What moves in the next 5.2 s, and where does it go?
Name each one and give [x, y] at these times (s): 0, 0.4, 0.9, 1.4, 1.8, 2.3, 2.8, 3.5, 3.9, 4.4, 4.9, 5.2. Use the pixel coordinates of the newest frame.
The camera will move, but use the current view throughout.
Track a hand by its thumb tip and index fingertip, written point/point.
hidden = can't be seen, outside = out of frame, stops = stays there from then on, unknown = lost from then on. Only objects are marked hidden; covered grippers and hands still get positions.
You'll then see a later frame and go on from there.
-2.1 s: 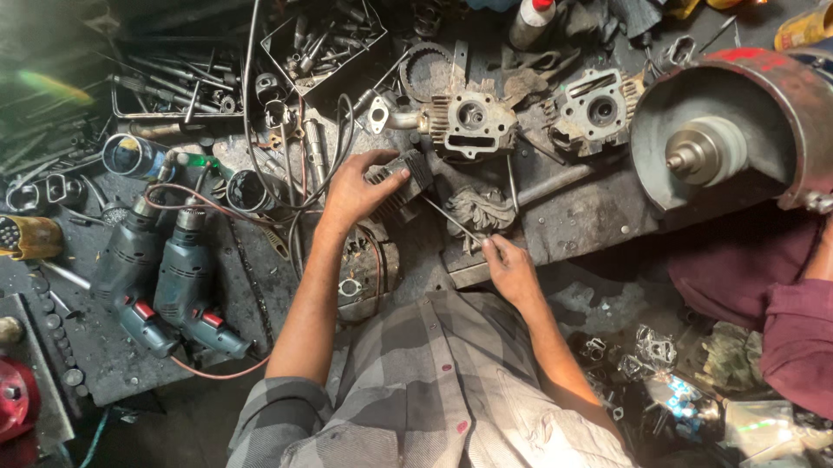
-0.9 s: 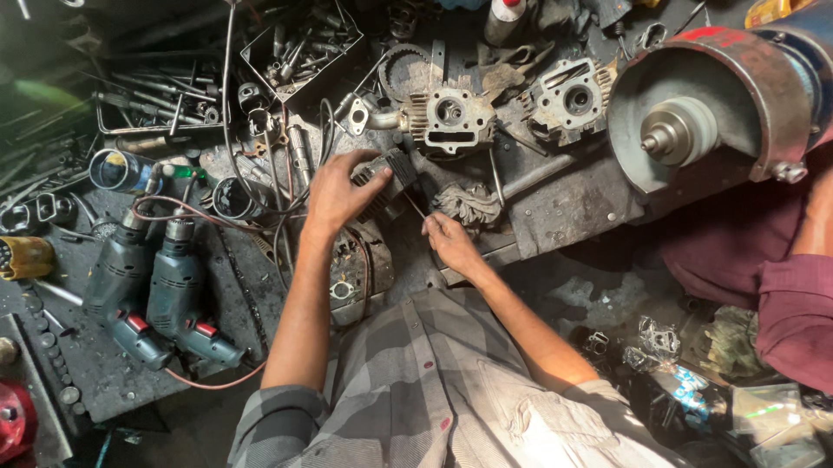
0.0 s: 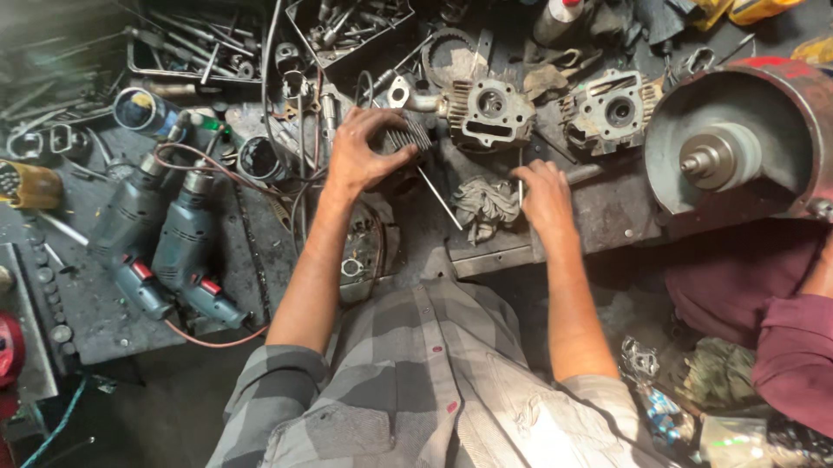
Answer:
finned engine cylinder block: [402, 143] [399, 137] [392, 143] [381, 138] [381, 141] [382, 140] [411, 167] stops
thin steel rod: [440, 198] [440, 198] [440, 198] [440, 198] [440, 198] [440, 198] hidden hidden [335, 113] [286, 62] [299, 22] hidden
steel socket wrench handle: [521, 182] [576, 213] [465, 227] [517, 296] [537, 308] [467, 219] [491, 184] [485, 194] [454, 213] stops
left hand: [413, 152]/[402, 128] [411, 139]/[396, 119] [405, 131]/[391, 111] [389, 120]/[379, 105] [388, 118]/[379, 102] [390, 119]/[379, 102] [428, 190]/[419, 170] [346, 106]/[331, 93] [346, 59]/[356, 71] outside [322, 10]/outside [346, 79]/[341, 59]
right hand: [526, 188]/[512, 174] [595, 190]/[586, 197] [458, 223]/[464, 218] [521, 263]/[514, 250] [539, 271]/[528, 260] [472, 201]/[465, 199] [499, 172]/[497, 169] [483, 190]/[483, 184] [465, 219]/[468, 193] stops

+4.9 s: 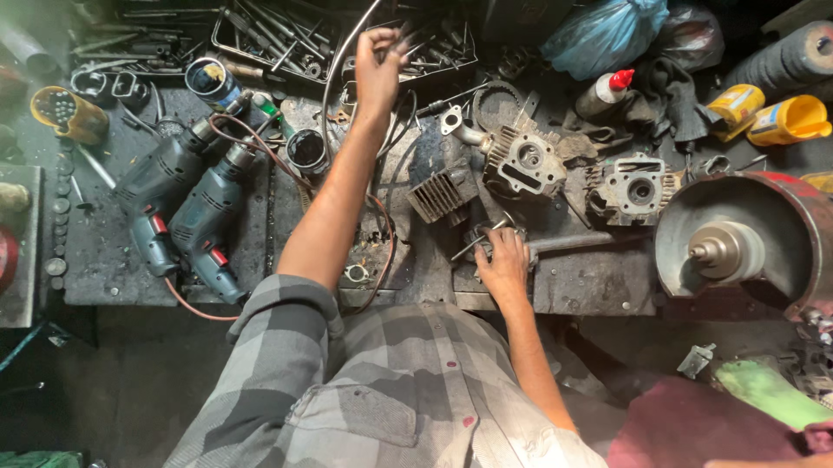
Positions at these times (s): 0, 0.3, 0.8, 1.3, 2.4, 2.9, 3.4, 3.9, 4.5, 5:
finned engine cylinder block: [442, 195] [442, 195] [443, 196] [451, 200] [443, 193] [441, 197] [442, 184] [430, 225] [431, 209] [431, 209]
left hand: [402, 38]/[399, 18] [407, 100]/[406, 82] [400, 196]/[421, 218] [421, 194]/[428, 194] [428, 187]/[433, 146] [401, 196]/[407, 193] [413, 199]/[411, 167] [415, 271]/[408, 214] [386, 223]/[400, 187] [395, 242]/[390, 232]
right hand: [477, 249]/[483, 231] [478, 249]/[486, 230] [488, 190]/[481, 177] [498, 185]/[479, 172] [462, 229]/[474, 202] [485, 187]/[475, 180] [495, 154]/[479, 148] [481, 215]/[482, 194] [472, 229]/[469, 225] [484, 231]/[484, 221]

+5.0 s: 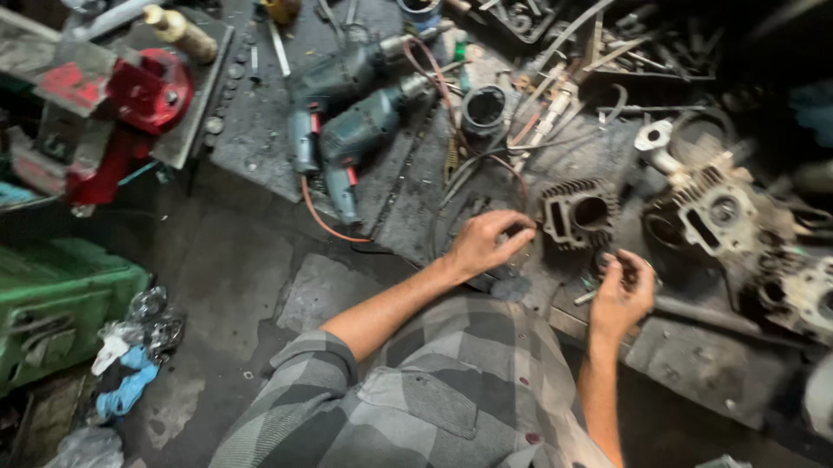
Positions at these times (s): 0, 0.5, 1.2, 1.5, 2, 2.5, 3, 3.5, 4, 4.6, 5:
finned engine cylinder block: [579, 214] [579, 214] [579, 214] [579, 214] [582, 214] [577, 227] [579, 227] [579, 228] [584, 235] [592, 235] [590, 237]
yellow-handled scraper blade: [452, 159] [452, 159] [440, 155] [482, 207] [614, 302] [592, 275] [579, 286] [571, 288] [580, 296] stops
left hand: [529, 236]/[527, 223] [470, 189]/[470, 172] [453, 162]/[426, 148] [487, 213]/[478, 197] [541, 241]/[600, 209] [573, 268]/[576, 227] [570, 276]/[579, 232] [563, 278]/[576, 238] [582, 281]/[582, 240] [577, 276]/[606, 232] [575, 279]/[598, 234]
right hand: [618, 262]/[624, 252] [590, 242]/[602, 233] [528, 260]/[530, 255] [537, 271]/[544, 245] [619, 294]/[607, 285] [583, 277]/[594, 272] [563, 283]/[574, 280] [552, 282]/[565, 281] [565, 290]/[577, 292] stops

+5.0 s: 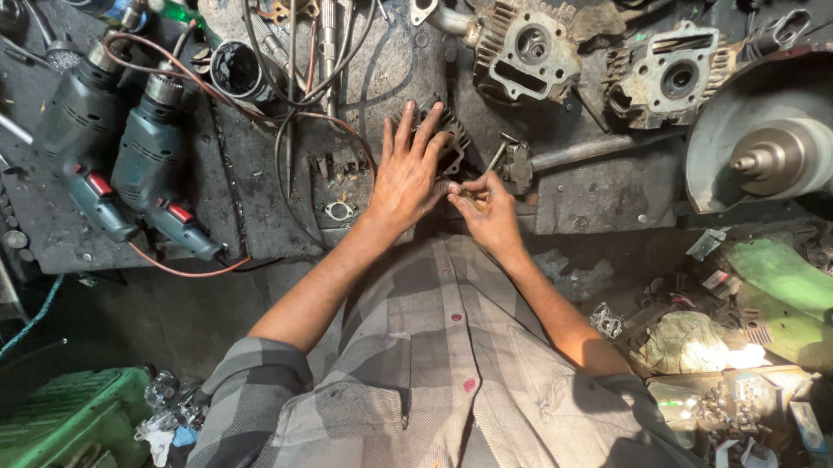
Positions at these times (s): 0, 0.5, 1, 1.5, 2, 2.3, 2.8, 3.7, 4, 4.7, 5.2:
finned engine cylinder block: [437, 140] [432, 142] [419, 116] stops
yellow-handled scraper blade: [471, 194] [482, 184] [478, 172] [446, 167] [447, 167] [450, 168] [464, 162] [447, 174] [446, 172] [463, 160] [463, 165]
left hand: [449, 188]/[441, 134] [456, 180]/[423, 134] [412, 169]/[403, 125] [409, 165]/[403, 116] [399, 164]/[404, 117] stops
right hand: [455, 197]/[466, 190] [492, 174]/[506, 171] [478, 179]/[486, 165] [435, 172]/[446, 156] [436, 165]/[442, 157] [443, 158]/[446, 153] stops

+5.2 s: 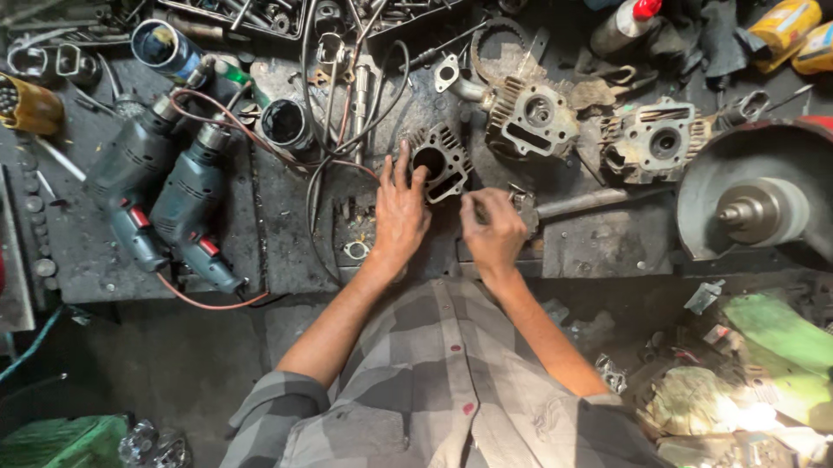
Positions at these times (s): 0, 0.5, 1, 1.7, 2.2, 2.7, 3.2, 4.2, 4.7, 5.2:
yellow-handled scraper blade: [478, 209] [461, 213] [484, 196] [483, 204] [482, 203] [485, 199] [482, 204] [474, 199] [473, 191] [475, 188]
left hand: [418, 208]/[423, 166] [420, 205]/[425, 166] [420, 206]/[424, 167] [421, 209]/[425, 169] [420, 210]/[425, 169] [419, 207]/[425, 167] [420, 206]/[424, 167] [435, 203]/[430, 165] [448, 199]/[427, 165] [446, 198]/[426, 166]
right hand: [462, 201]/[467, 198] [457, 202]/[462, 200] [479, 187]/[483, 185] [464, 201]/[467, 198] [467, 199]/[472, 196] [470, 195]/[475, 193] [466, 198]/[470, 196] [460, 202]/[465, 193] [464, 187]/[469, 179] [464, 185]/[470, 176]

